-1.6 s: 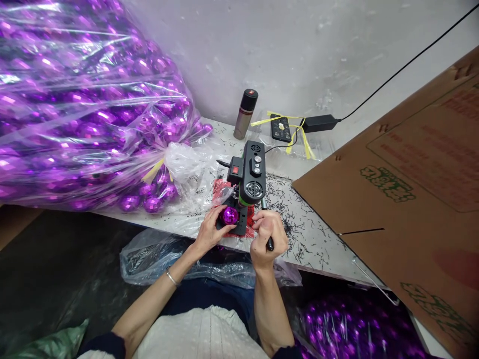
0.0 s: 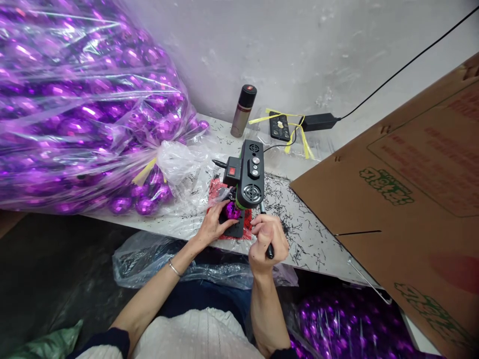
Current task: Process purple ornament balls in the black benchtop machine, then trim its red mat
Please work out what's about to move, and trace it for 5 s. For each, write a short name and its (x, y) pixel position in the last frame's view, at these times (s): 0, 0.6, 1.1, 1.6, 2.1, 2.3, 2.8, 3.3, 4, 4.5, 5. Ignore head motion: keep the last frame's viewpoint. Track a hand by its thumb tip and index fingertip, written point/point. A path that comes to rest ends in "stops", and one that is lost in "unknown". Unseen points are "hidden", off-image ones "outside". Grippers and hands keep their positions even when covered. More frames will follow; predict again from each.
shiny purple ornament ball: (233, 211) (224, 206) (233, 213) (234, 214) (234, 214) (234, 214) (234, 213) (233, 214) (232, 216) (210, 268) hidden
black lever handle of the benchtop machine: (269, 243) (267, 243) (268, 243) (262, 246) (257, 246) (257, 246) (254, 245) (252, 245) (272, 238) (266, 241) (266, 242)
large clear plastic bag of purple balls: (81, 115) (81, 115) (81, 115) (81, 115) (81, 115) (81, 115) (81, 115) (81, 115) (81, 115) (81, 115) outside
left hand: (235, 221)/(230, 202) (226, 212)/(224, 196) (235, 222)/(232, 203) (236, 223)/(232, 203) (236, 223)/(232, 204) (236, 223)/(232, 204) (236, 223)/(232, 203) (235, 223)/(231, 204) (235, 225)/(230, 206) (216, 282)/(217, 252) (97, 168)/(35, 164)
right hand: (264, 226)/(251, 238) (264, 226)/(251, 237) (263, 227)/(251, 237) (257, 232)/(246, 237) (255, 235)/(243, 238) (254, 236)/(242, 238) (252, 239)/(240, 237) (250, 239)/(239, 237) (268, 221)/(254, 235) (264, 228)/(249, 238) (261, 229)/(250, 239)

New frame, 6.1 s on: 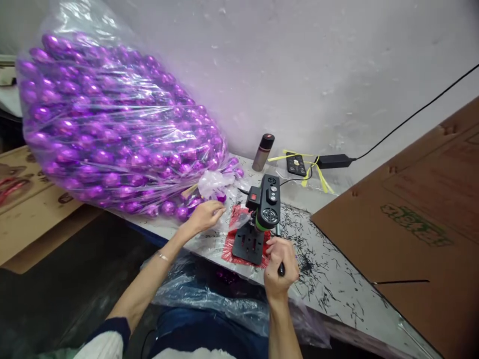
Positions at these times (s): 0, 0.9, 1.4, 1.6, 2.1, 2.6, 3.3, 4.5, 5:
shiny purple ornament ball: (221, 198) (227, 229) (232, 228) (234, 234) (234, 259) (237, 246) (250, 236) stops
black lever handle of the benchtop machine: (280, 262) (288, 259) (290, 257) (288, 256) (286, 255) (286, 255) (286, 255) (274, 267) (274, 269)
left hand: (219, 206)/(220, 208) (223, 226)/(227, 225) (227, 226)/(235, 225) (229, 232)/(237, 234) (233, 259)/(235, 252) (242, 257)/(235, 237) (254, 247)/(249, 229) stops
right hand: (277, 247)/(267, 257) (283, 240)/(271, 250) (284, 236)/(273, 247) (268, 245)/(281, 234) (244, 272)/(242, 266) (246, 277)/(239, 276) (267, 278)/(260, 274) (270, 257)/(263, 263) (271, 260)/(263, 263)

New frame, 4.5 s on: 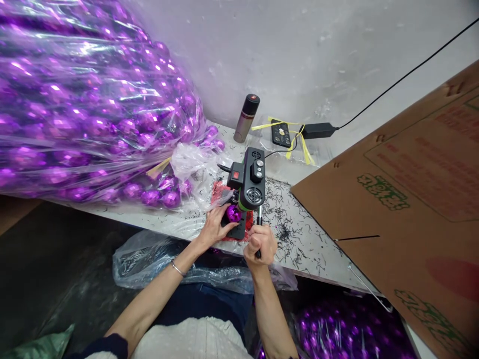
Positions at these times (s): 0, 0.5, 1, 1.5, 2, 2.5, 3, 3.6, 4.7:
shiny purple ornament ball: (234, 213) (233, 214) (234, 214) (235, 214) (234, 214) (235, 213) (234, 214) (235, 214) (213, 247)
black lever handle of the benchtop machine: (258, 246) (257, 247) (257, 247) (257, 246) (254, 245) (253, 244) (251, 239) (252, 239) (272, 233)
left hand: (237, 223)/(231, 205) (237, 224)/(231, 204) (237, 224)/(232, 205) (237, 224)/(232, 205) (238, 224)/(232, 205) (238, 224)/(232, 205) (238, 224)/(232, 205) (238, 224)/(232, 205) (215, 254)/(213, 235)
right hand: (255, 238)/(247, 243) (255, 241)/(246, 243) (255, 241)/(246, 244) (255, 242)/(246, 244) (253, 242)/(245, 244) (251, 243)/(242, 243) (240, 240)/(240, 239) (245, 242)/(242, 243) (256, 233)/(267, 222)

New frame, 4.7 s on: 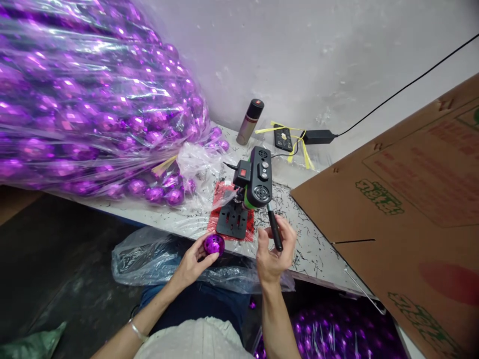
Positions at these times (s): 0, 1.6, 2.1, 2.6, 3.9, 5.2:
shiny purple ornament ball: hidden hidden (196, 166) (197, 170) (231, 217) (238, 215)
left hand: (217, 252)/(214, 233) (202, 183)/(200, 177) (207, 170)/(182, 159) (209, 175)/(194, 167) (234, 224)/(231, 208) (241, 225)/(239, 206)
right hand: (260, 231)/(271, 221) (322, 319)/(323, 307) unknown

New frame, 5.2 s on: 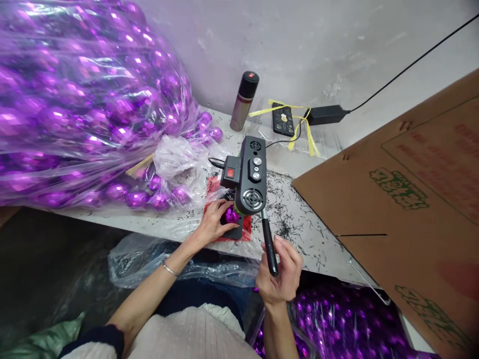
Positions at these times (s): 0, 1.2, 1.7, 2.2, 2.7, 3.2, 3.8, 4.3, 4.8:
shiny purple ornament ball: (232, 214) (232, 215) (232, 214) (232, 212) (228, 217) (210, 248) (210, 254) hidden hidden
black lever handle of the benchtop machine: (269, 247) (255, 254) (254, 253) (249, 253) (270, 258) (265, 257) stops
left hand: (237, 225)/(234, 205) (237, 226)/(233, 204) (237, 226)/(232, 204) (237, 223)/(233, 202) (232, 228)/(229, 206) (218, 260)/(210, 233) (217, 275)/(212, 241) unknown
right hand: (263, 253)/(276, 241) (252, 252)/(242, 251) (252, 252)/(243, 249) (243, 249)/(240, 245) (266, 234)/(254, 248) (261, 239)/(251, 252) stops

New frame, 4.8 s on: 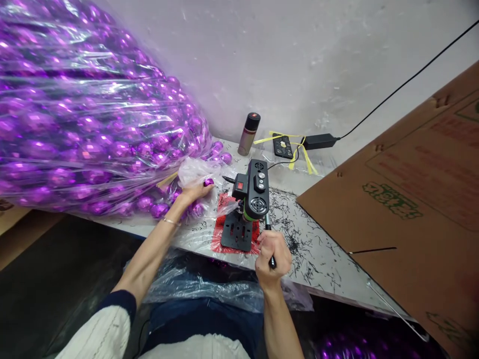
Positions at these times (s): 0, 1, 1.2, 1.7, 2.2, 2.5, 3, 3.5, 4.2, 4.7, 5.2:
shiny purple ornament ball: (208, 183) (215, 229) (216, 230) (214, 227) (232, 224) (238, 225) (243, 225) stops
black lever handle of the benchtop machine: (272, 253) (272, 253) (272, 253) (277, 249) (278, 250) (277, 249) (278, 250) (265, 255) (264, 256) (260, 254) (279, 249)
left hand: (215, 182)/(210, 175) (216, 241)/(224, 229) (212, 235)/(216, 223) (216, 226)/(213, 218) (235, 228)/(229, 215) (240, 232)/(235, 216) (244, 234)/(239, 216) stops
right hand: (266, 239)/(259, 252) (267, 239)/(259, 252) (267, 240)/(259, 252) (274, 233)/(264, 247) (273, 232)/(263, 247) (273, 234)/(263, 247) (273, 234)/(264, 247) (265, 247)/(255, 254) (262, 253)/(253, 254) (259, 252)/(251, 253) (273, 235)/(262, 246)

